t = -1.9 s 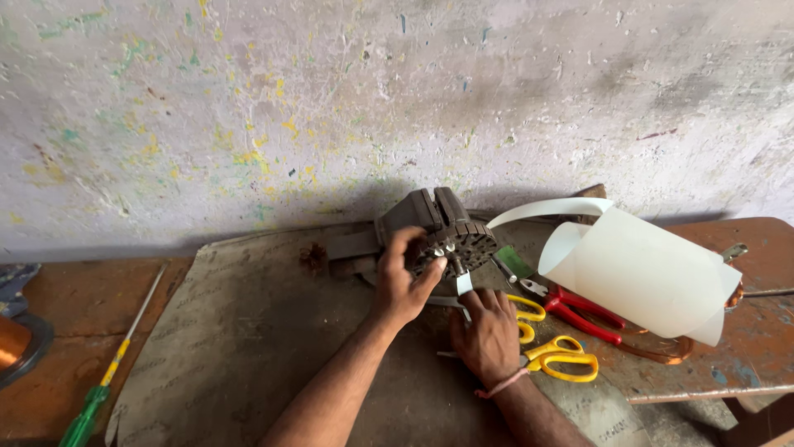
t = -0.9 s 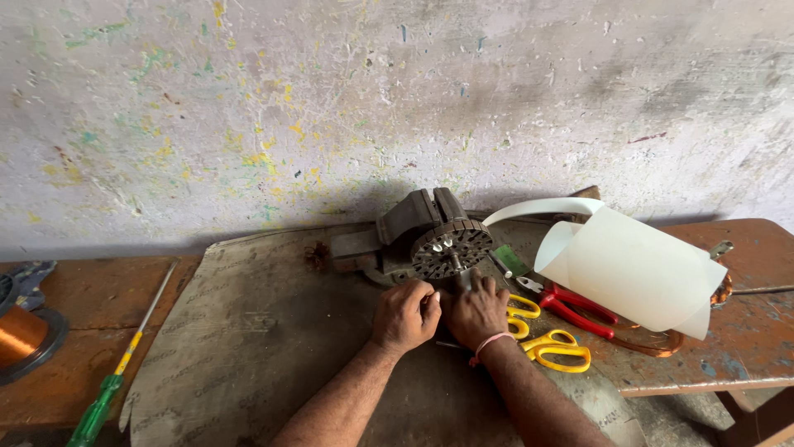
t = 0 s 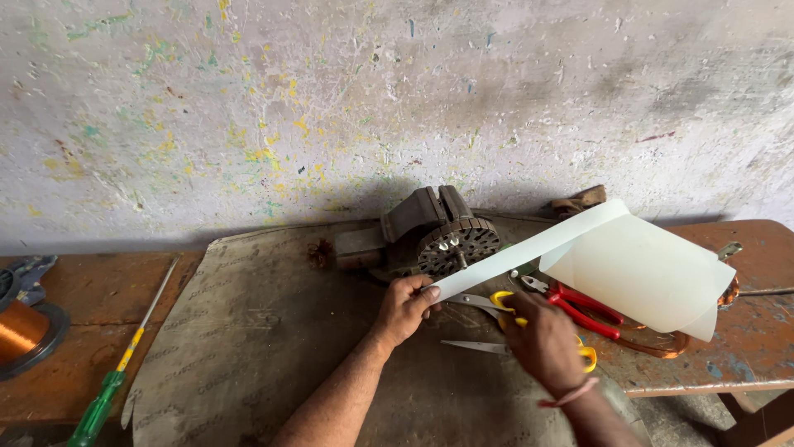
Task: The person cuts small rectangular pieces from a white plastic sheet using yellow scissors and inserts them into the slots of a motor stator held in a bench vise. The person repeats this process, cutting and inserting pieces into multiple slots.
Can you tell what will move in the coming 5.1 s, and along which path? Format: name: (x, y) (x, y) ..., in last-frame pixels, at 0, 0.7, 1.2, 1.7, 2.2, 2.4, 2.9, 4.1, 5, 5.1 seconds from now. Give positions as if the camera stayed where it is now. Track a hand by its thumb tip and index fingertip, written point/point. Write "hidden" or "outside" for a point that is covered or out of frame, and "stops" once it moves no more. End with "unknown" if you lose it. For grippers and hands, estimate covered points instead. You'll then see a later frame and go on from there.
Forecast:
long white plastic strip: (527, 250) (527, 252) (528, 257) (538, 248) (550, 222) (552, 220) (553, 220) (548, 220) (622, 289) (622, 289)
yellow-handled scissors: (491, 304) (491, 311) (516, 352) (508, 388) (500, 337) (502, 333) (505, 333) (501, 329) (483, 347) (485, 346)
small white plastic piece: hidden hidden hidden hidden hidden hidden hidden hidden (379, 254) (360, 263)
left hand: (439, 289)/(440, 295) (435, 292)/(441, 288) (438, 295)/(439, 297) (455, 278)/(456, 282) (466, 240)/(466, 243) (466, 239)/(466, 242) (470, 238)/(470, 244) (469, 241)/(470, 248) (382, 255)/(383, 256) (363, 265)/(360, 265)
right hand: (502, 315)/(501, 302) (507, 319)/(496, 296) (554, 380)/(538, 347) (558, 440)/(529, 393) (520, 371)/(504, 322) (521, 371)/(503, 321) (522, 372)/(503, 323) (519, 373)/(504, 326) (517, 388)/(498, 347) (517, 376)/(500, 348)

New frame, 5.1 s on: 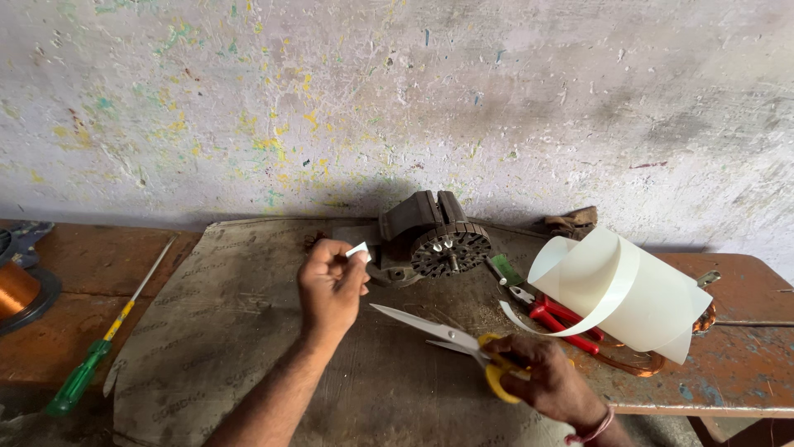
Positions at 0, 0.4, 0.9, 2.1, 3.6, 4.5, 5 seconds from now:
yellow-handled scissors: (471, 345) (475, 304) (462, 302) stops
yellow-handled scissors: (465, 350) (465, 350) (465, 350) (481, 286) (498, 278) (487, 276) (484, 280)
small white plastic piece: (359, 253) (420, 327) (429, 330) stops
left hand: (361, 256)/(358, 255) (414, 319)/(422, 315) (424, 328)/(425, 304) (419, 326)/(425, 311) (429, 334)/(425, 305) (424, 337)/(423, 292) (421, 340)/(421, 296)
right hand: (499, 378)/(486, 349) (489, 319)/(487, 317) (443, 334)/(429, 314) (438, 330)/(428, 320) (480, 331)/(461, 304) (441, 323)/(453, 319) (440, 324)/(442, 316)

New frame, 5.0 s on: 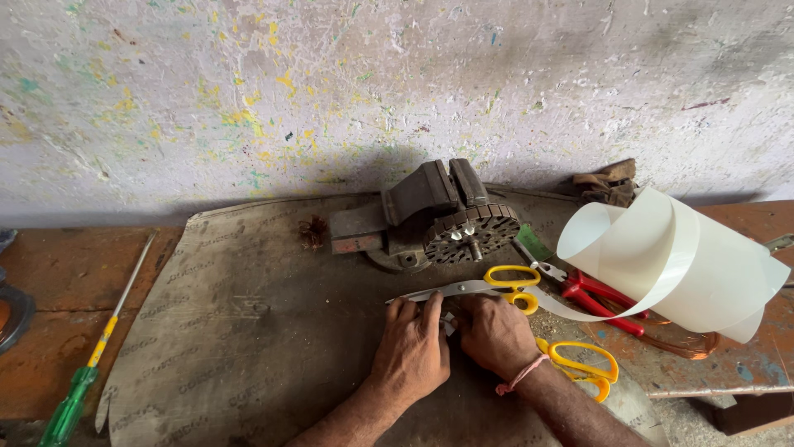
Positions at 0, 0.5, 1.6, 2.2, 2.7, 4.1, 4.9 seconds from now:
small white plastic piece: (448, 325) (450, 326) (451, 315) (452, 315) (453, 318) (453, 216) (457, 223)
left hand: (439, 341)/(435, 291) (442, 336)/(433, 285) (428, 326)/(443, 288) (428, 324)/(443, 292) (442, 316)/(452, 294) (445, 215)/(443, 205) (455, 219)/(452, 214)
right hand: (458, 320)/(461, 309) (466, 311)/(471, 308) (478, 338)/(451, 306) (483, 349)/(461, 326) (479, 354)/(467, 334) (477, 345)/(480, 336) (477, 346)/(483, 339)

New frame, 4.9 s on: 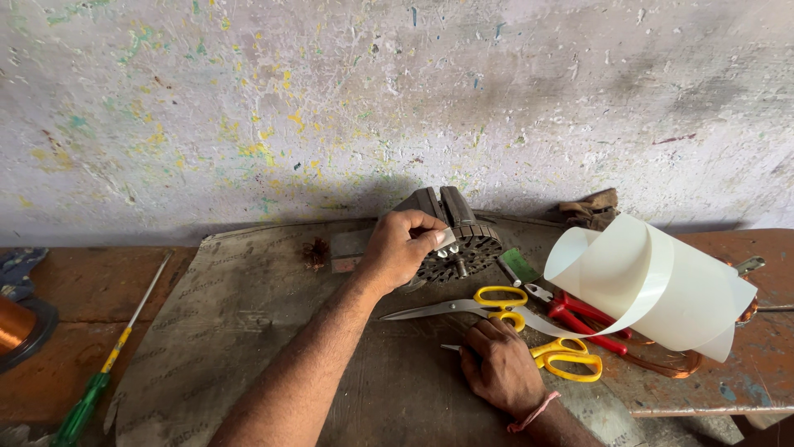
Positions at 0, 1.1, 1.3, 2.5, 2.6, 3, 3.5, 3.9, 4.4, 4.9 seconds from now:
yellow-handled scissors: (536, 355) (545, 350) (538, 350) (534, 349) (535, 349) (534, 348) (535, 347) (538, 345) (540, 348) (561, 354)
small white plastic piece: (444, 238) (439, 326) (447, 334) (442, 336) (443, 335) (443, 336) stops
left hand: (442, 235)/(441, 230) (440, 331)/(438, 325) (443, 332)/(446, 328) (438, 331)/(439, 303) (438, 330)/(439, 303) (439, 331)/(438, 315) (437, 332)/(441, 313) (435, 333)/(443, 305) (433, 338)/(440, 315) (434, 347)/(433, 331)
right hand: (463, 353)/(469, 347) (482, 330)/(481, 311) (470, 338)/(469, 323) (452, 336)/(444, 324) (453, 335)/(445, 324) (453, 336)/(448, 331) (453, 338)/(445, 330) (458, 342)/(450, 335) (470, 350)/(449, 335) (487, 337)/(478, 308)

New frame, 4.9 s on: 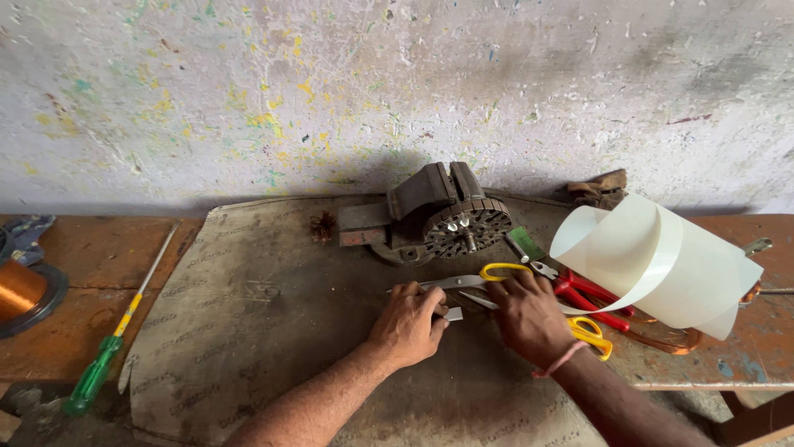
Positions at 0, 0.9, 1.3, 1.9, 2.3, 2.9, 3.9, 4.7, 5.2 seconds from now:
yellow-handled scissors: (567, 328) (569, 331) (548, 314) (538, 311) (539, 310) (524, 309) (539, 332) (540, 320) (546, 314)
small white plastic piece: (453, 314) (454, 302) (455, 304) (455, 304) (452, 301) (450, 301) (452, 300) (453, 303) (467, 295)
left hand: (441, 321)/(441, 305) (458, 318)/(442, 268) (459, 323)/(447, 274) (458, 321)/(449, 274) (448, 318)/(422, 265) (430, 309)/(458, 267) (428, 310)/(447, 279) (443, 306)/(446, 294) (459, 299)/(456, 299)
right hand: (494, 311)/(486, 284) (496, 307)/(482, 289) (467, 302)/(468, 291) (467, 305)/(469, 295) (478, 301)/(477, 287) (471, 319)/(457, 294) (475, 334)/(460, 312) (470, 326)/(463, 314) (485, 296)/(483, 290)

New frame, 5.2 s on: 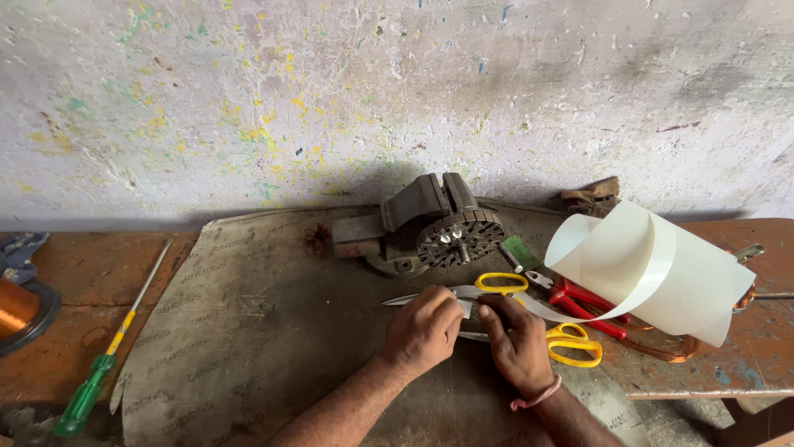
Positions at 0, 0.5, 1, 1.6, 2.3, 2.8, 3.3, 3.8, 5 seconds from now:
small white plastic piece: (464, 309) (465, 305) (454, 320) (446, 318) (483, 258) (473, 237) stops
left hand: (457, 313)/(453, 314) (452, 306)/(454, 298) (450, 316)/(447, 318) (441, 314)/(443, 316) (446, 295)/(445, 300) (448, 298)/(446, 305) (449, 301)/(444, 310) stops
right hand: (483, 310)/(481, 304) (469, 310)/(472, 308) (460, 323)/(460, 322) (446, 332)/(447, 311) (482, 268)/(487, 259) (477, 239)/(478, 239) (475, 232)/(473, 235) (475, 232)/(473, 233) (473, 246)/(484, 245)

